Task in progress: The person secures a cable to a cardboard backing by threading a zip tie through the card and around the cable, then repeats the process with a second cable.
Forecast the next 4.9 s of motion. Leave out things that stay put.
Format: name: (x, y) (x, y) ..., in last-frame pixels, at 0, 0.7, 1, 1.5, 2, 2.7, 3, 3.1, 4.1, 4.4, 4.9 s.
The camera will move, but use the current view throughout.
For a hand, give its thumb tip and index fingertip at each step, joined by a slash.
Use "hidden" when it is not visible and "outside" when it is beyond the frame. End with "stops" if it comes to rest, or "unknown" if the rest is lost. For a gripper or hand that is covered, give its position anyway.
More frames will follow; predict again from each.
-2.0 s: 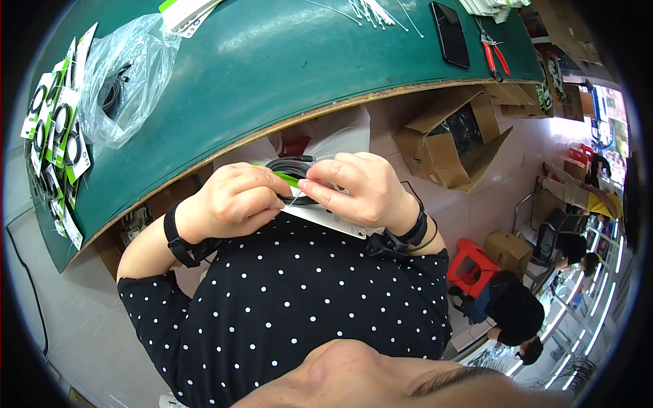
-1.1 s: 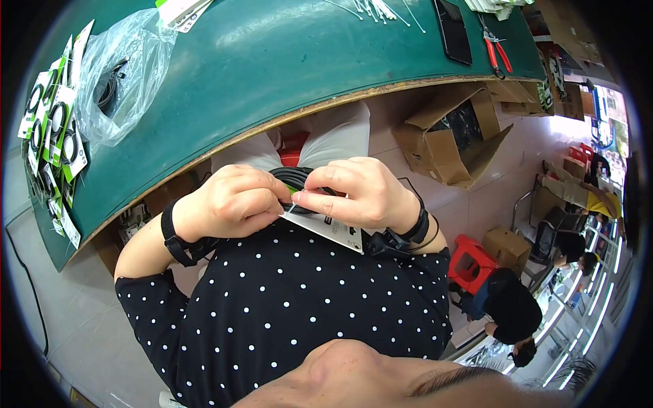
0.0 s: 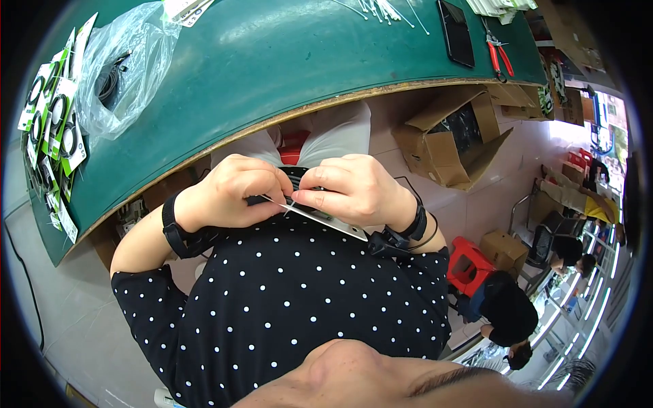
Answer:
green and white backing card: (309, 213) (295, 159) (297, 86) (279, 88) (279, 103) (277, 119) (279, 132) (279, 133) (271, 144) (265, 143) (264, 143)
coiled black cable: (294, 181) (292, 143) (270, 74) (237, 75) (241, 87) (259, 116) (259, 136) stops
white zip tie: (291, 205) (277, 144) (262, 98) (253, 135) (257, 137) (273, 141) (270, 157) (270, 159) (268, 159) (262, 159) (259, 159)
left hand: (277, 208)/(272, 202) (259, 166)/(248, 161) (247, 111)/(234, 112) (227, 116)/(215, 118) (231, 126)/(220, 126) (262, 163)/(262, 157) (237, 135)/(231, 127) (237, 130)/(230, 123) (246, 131)/(248, 125) stops
right hand: (312, 203)/(305, 197) (399, 114)/(409, 109) (274, 129)/(282, 131) (259, 145)/(258, 134) (256, 151)/(253, 145) (306, 131)/(298, 119) (303, 149)/(296, 128) (302, 151)/(294, 131) (272, 130)/(280, 121) (276, 136)/(279, 123) (282, 161)/(278, 155)

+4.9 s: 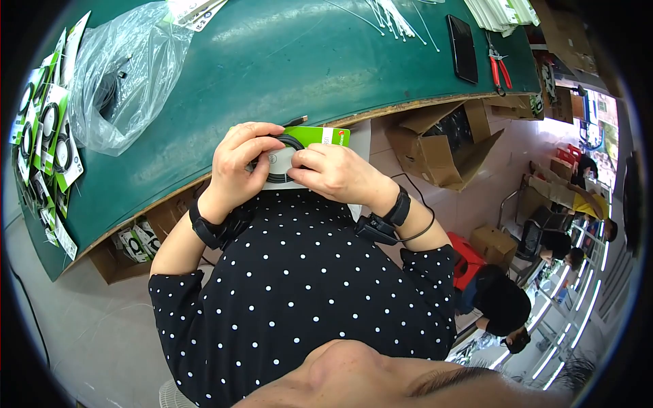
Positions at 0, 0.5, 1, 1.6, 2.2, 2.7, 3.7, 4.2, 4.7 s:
green and white backing card: (288, 162) (289, 168) (291, 165) (291, 169) (282, 176) (281, 179) (289, 181) (285, 198) (293, 202)
coiled black cable: (281, 159) (283, 167) (285, 163) (285, 165) (278, 174) (278, 174) (280, 177) (281, 195) (285, 203)
white zip tie: (283, 178) (282, 182) (283, 182) (281, 186) (273, 191) (270, 192) (274, 195) (274, 212) (283, 219)
left hand: (263, 151)/(276, 144) (261, 154)/(281, 145) (269, 150)/(279, 145) (269, 154)/(280, 142) (267, 156)/(276, 143) (269, 159)/(277, 141) (275, 160)/(286, 147) (272, 179)/(283, 167) (271, 195)/(282, 181)
right hand: (305, 180)/(300, 174) (297, 157)/(292, 148) (305, 140)/(302, 132) (308, 150)/(305, 139) (306, 191)/(303, 186) (298, 194)/(297, 190) (303, 160)/(307, 155) (297, 187)/(304, 171) (308, 179)/(303, 171)

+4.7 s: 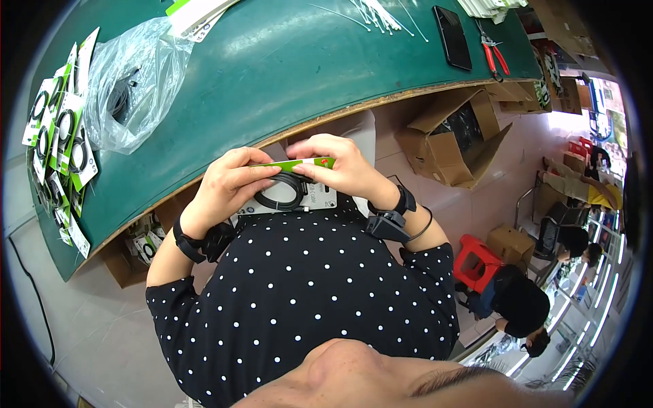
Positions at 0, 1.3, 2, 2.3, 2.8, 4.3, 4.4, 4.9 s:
green and white backing card: (287, 190) (294, 164) (299, 202) (299, 205) (303, 209) (315, 165) (317, 167) (329, 173)
coiled black cable: (280, 191) (291, 164) (294, 199) (295, 202) (299, 207) (293, 171) (295, 173) (318, 181)
white zip tie: (278, 206) (296, 185) (299, 217) (301, 219) (304, 222) (299, 187) (300, 188) (316, 145)
white zip tie: hidden hidden hidden hidden hidden (378, 67) (385, 71) (375, 96)
left hand: (267, 185)/(275, 170) (275, 152)/(273, 139) (283, 186)/(285, 174) (281, 191)/(284, 177) (288, 202)/(288, 187) (270, 173)/(271, 157) (272, 174)/(275, 160) (286, 187)/(292, 180)
right hand: (300, 168)/(295, 159) (321, 141)/(315, 132) (307, 188)/(303, 175) (307, 193)/(303, 178) (312, 201)/(308, 186) (375, 72)/(373, 67) (381, 78)/(382, 74) (375, 100)/(375, 89)

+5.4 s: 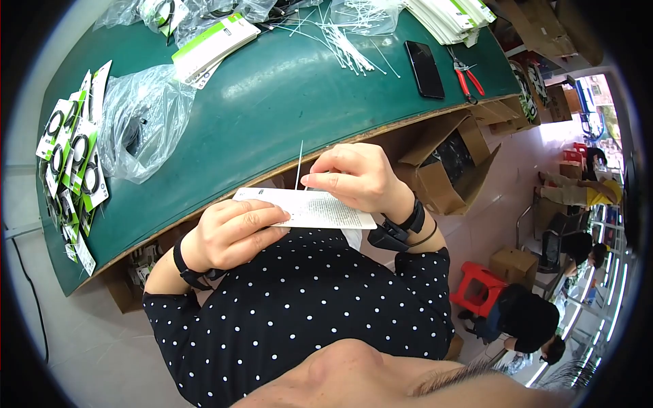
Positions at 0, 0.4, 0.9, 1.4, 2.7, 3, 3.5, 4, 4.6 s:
green and white backing card: (304, 208) (312, 210) (308, 206) (308, 210) (276, 161) (272, 161) (272, 170) (271, 174) (285, 219)
coiled black cable: (301, 214) (307, 219) (296, 212) (296, 216) (265, 173) (265, 177) (266, 181) (266, 186) (284, 214)
white zip tie: (299, 168) (302, 201) (305, 232) (305, 237) (275, 187) hidden hidden hidden (295, 228)
white zip tie: (307, 186) (291, 209) (273, 177) (275, 173) hidden (268, 181) (267, 190) (270, 185) (273, 192)
left hand: (270, 231)/(278, 229) (275, 220)/(279, 214) (277, 200)/(280, 187) (277, 204)/(281, 190) (244, 181)/(243, 169) (251, 198)/(256, 190) (252, 201)/(256, 191) (249, 185)/(248, 171) (270, 201)/(271, 192)
right hand: (321, 181)/(311, 178) (312, 197)/(303, 192) (321, 182)/(307, 182) (329, 180)/(307, 183) (374, 125)/(367, 123) (281, 198)/(275, 199) (275, 214)/(274, 212) (283, 200)/(281, 196) (283, 193)/(283, 187)

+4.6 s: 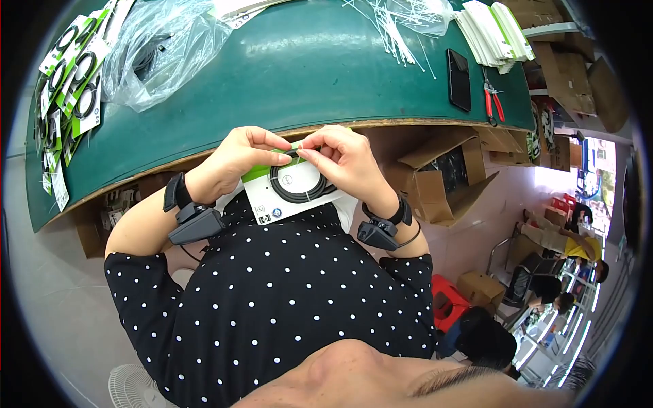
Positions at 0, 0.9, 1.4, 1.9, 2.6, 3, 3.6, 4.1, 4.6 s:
green and white backing card: (298, 184) (301, 181) (300, 180) (299, 181) (297, 182) (296, 182) (323, 147) (326, 137) (322, 145)
coiled black cable: (298, 177) (299, 179) (296, 177) (296, 178) (295, 180) (296, 180) (304, 151) (308, 144) (301, 150)
white zip tie: (307, 196) (310, 197) (308, 192) (308, 194) (308, 196) (309, 198) (314, 179) (318, 171) (310, 179)
white zip tie: (294, 151) (294, 151) (295, 149) (292, 148) (290, 156) (291, 152) (283, 120) (287, 118) (284, 125)
right hand: (305, 154)/(306, 148) (304, 155)/(307, 151) (303, 155)/(307, 151) (302, 156)/(305, 152) (302, 166)/(301, 159) (312, 161)/(311, 151) (316, 154)/(323, 128) (316, 148)/(326, 111) (329, 144)/(325, 113)

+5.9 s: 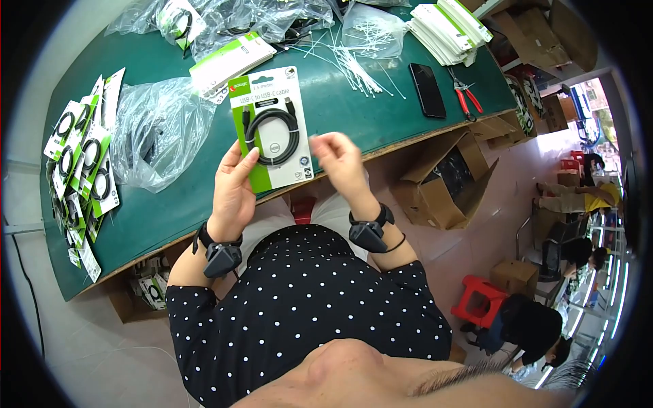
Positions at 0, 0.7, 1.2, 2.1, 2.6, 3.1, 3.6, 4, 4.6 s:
green and white backing card: (270, 131) (262, 150) (265, 157) (239, 153) (179, 194) (187, 202) (216, 194) (249, 199) (259, 210)
coiled black cable: (272, 137) (264, 151) (267, 160) (244, 162) (188, 203) (195, 211) (223, 203) (256, 212) (261, 220)
white zip tie: (294, 132) (281, 142) (276, 147) (266, 155) (204, 194) (212, 203) (242, 197) (292, 186) (308, 198)
white zip tie: (250, 141) (244, 158) (251, 168) (226, 175) (176, 217) (201, 202) (228, 186) (252, 173) (263, 182)
white zip tie: hidden hidden hidden hidden hidden hidden (337, 89) (337, 104) (328, 114)
left hand: (254, 151)/(256, 132) (269, 173)/(259, 152) (275, 180)/(266, 158) (252, 189)/(238, 158) (199, 222)/(181, 199) (204, 229)/(187, 205) (228, 223)/(213, 192) (255, 227)/(249, 193) (267, 229)/(262, 210)
right hand: (314, 144)/(315, 138) (287, 161)/(294, 142) (290, 186)/(286, 174) (273, 163)/(281, 150) (190, 162)/(197, 167) (293, 68)/(299, 66) (336, 86)/(338, 87) (339, 97)/(339, 101) (325, 109)/(331, 112)

